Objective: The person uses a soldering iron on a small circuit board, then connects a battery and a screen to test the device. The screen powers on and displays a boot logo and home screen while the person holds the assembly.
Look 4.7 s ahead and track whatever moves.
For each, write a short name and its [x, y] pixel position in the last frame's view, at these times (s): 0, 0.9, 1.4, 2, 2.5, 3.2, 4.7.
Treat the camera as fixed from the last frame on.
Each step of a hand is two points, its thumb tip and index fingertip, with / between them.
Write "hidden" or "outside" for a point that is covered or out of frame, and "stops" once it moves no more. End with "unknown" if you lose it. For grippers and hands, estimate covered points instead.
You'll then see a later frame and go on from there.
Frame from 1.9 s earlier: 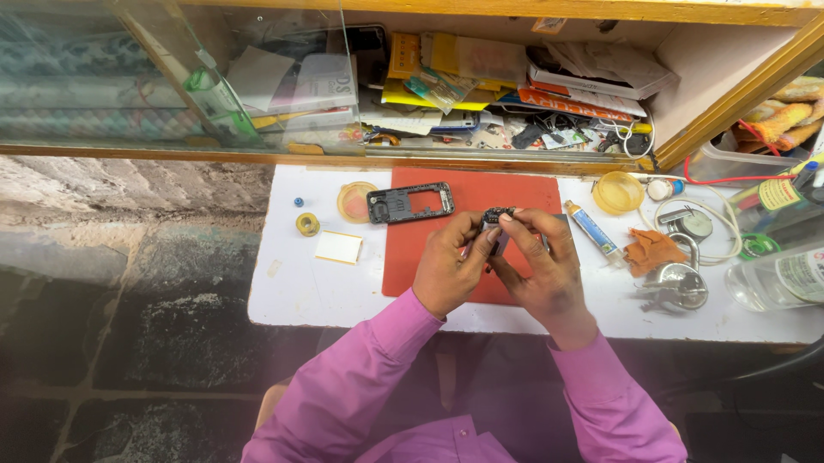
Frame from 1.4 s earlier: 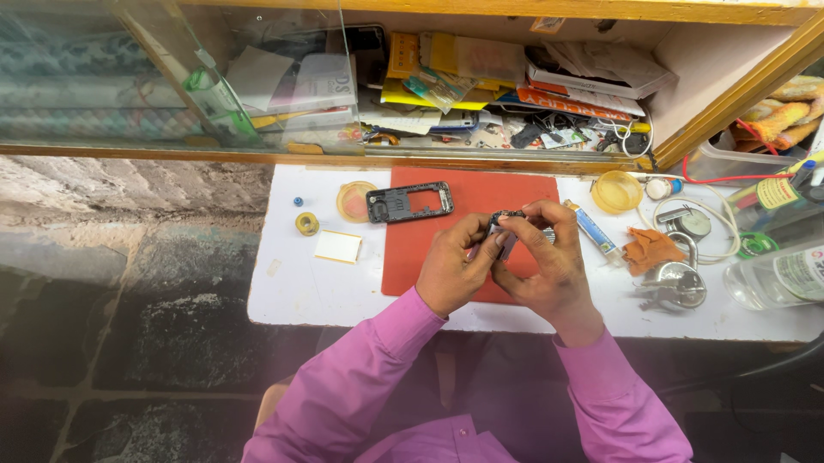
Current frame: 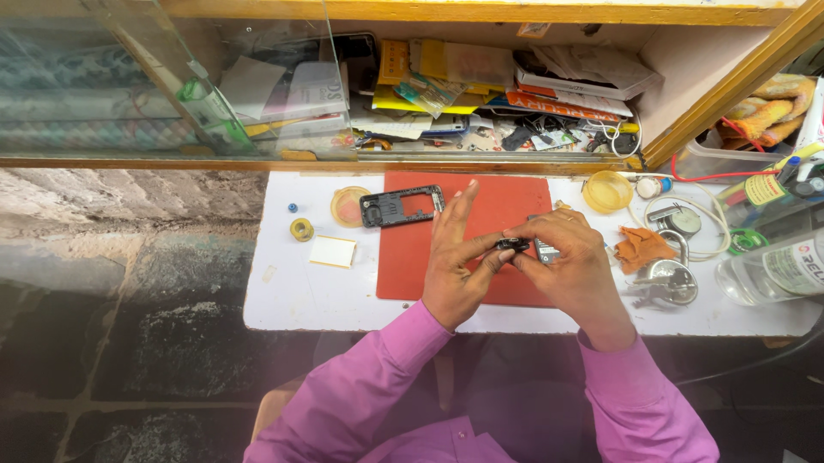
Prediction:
phone circuit board with attached screen: [512, 247] [499, 254] [491, 242] stops
left hand: [508, 255]/[512, 234] [491, 266]/[492, 287] [485, 269]/[485, 285] [486, 264]/[480, 274] stops
right hand: [508, 254]/[514, 235] [505, 270]/[503, 271] [517, 271]/[517, 268] [506, 265]/[504, 250] stops

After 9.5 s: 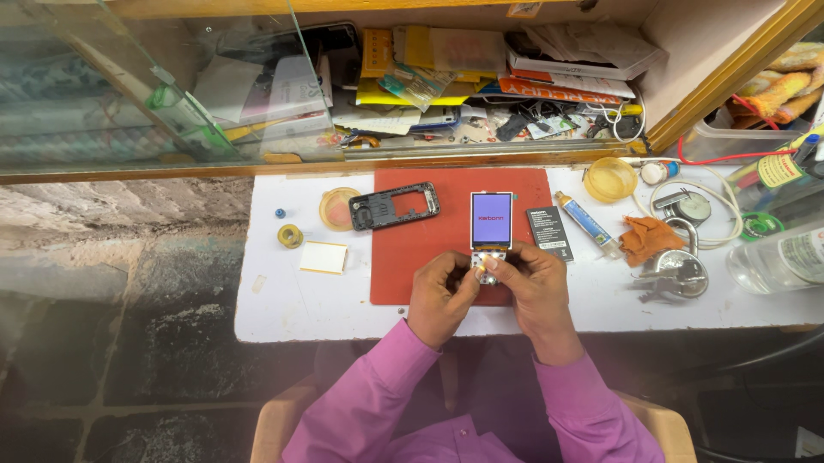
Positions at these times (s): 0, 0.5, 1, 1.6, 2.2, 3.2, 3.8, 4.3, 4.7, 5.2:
left hand: [479, 269]/[474, 274] [479, 273]/[479, 246] [474, 268]/[472, 243] stops
right hand: [491, 263]/[490, 249] [490, 266]/[487, 249] [493, 267]/[488, 246] [517, 263]/[503, 241] [511, 266]/[501, 241] [510, 267]/[502, 241] [501, 266]/[495, 238] [475, 259]/[480, 241] stops

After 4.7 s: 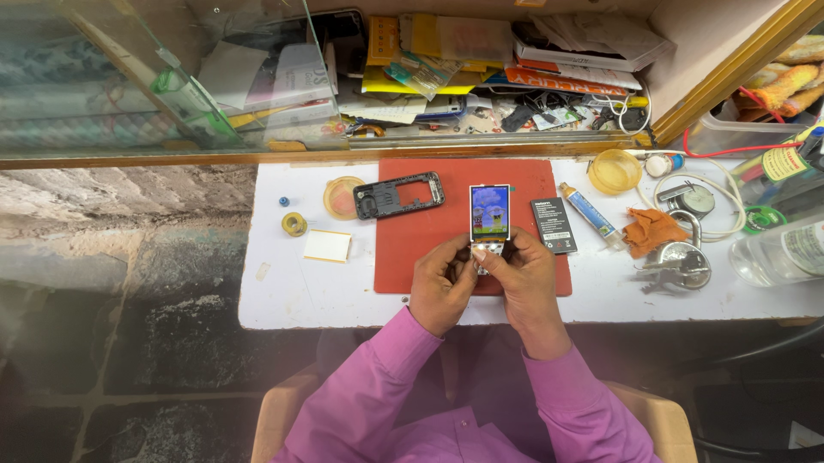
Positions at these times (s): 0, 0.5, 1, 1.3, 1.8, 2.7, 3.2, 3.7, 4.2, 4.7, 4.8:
right hand: [479, 252]/[484, 238] [481, 253]/[486, 233] [500, 257]/[499, 233] [500, 259]/[500, 235] [499, 260]/[501, 235] [500, 259]/[498, 235] [498, 261]/[498, 235] [496, 260]/[497, 234] [490, 256]/[493, 236] stops

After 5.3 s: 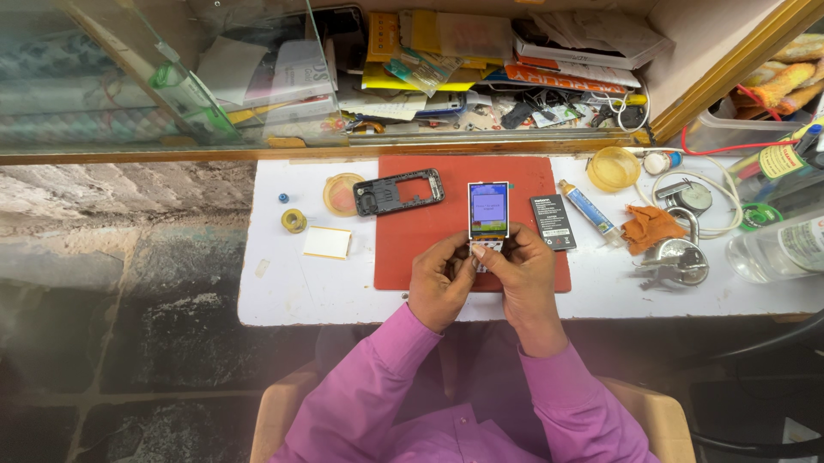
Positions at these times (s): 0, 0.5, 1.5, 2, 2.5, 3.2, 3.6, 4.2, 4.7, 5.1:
right hand: [478, 248]/[487, 230] [487, 253]/[490, 233] [475, 271]/[477, 244] [480, 251]/[482, 241] [478, 249]/[479, 244] [478, 272]/[480, 241] [474, 270]/[478, 241] [474, 270]/[478, 243] [480, 270]/[481, 243] [491, 255]/[492, 230]

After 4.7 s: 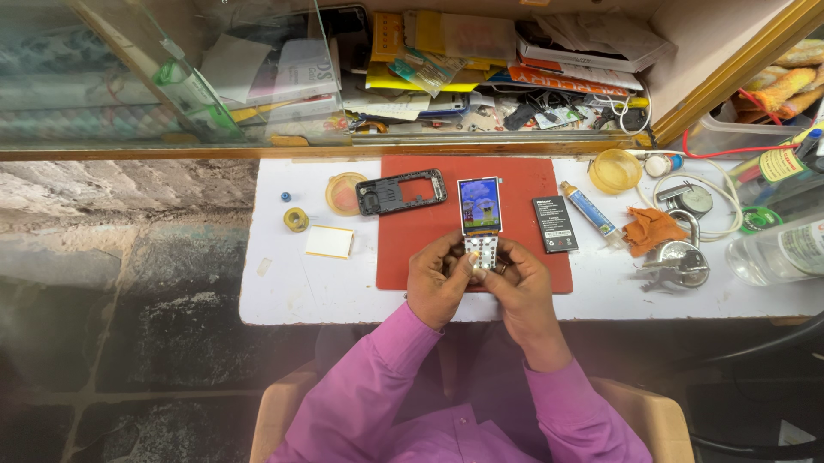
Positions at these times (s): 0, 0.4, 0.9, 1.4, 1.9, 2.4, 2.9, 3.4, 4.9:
right hand: [480, 269]/[481, 242] [491, 254]/[492, 230] [488, 252]/[493, 230] [488, 255]/[491, 230] [493, 255]/[492, 231] [497, 252]/[495, 231] [494, 254]/[493, 230] stops

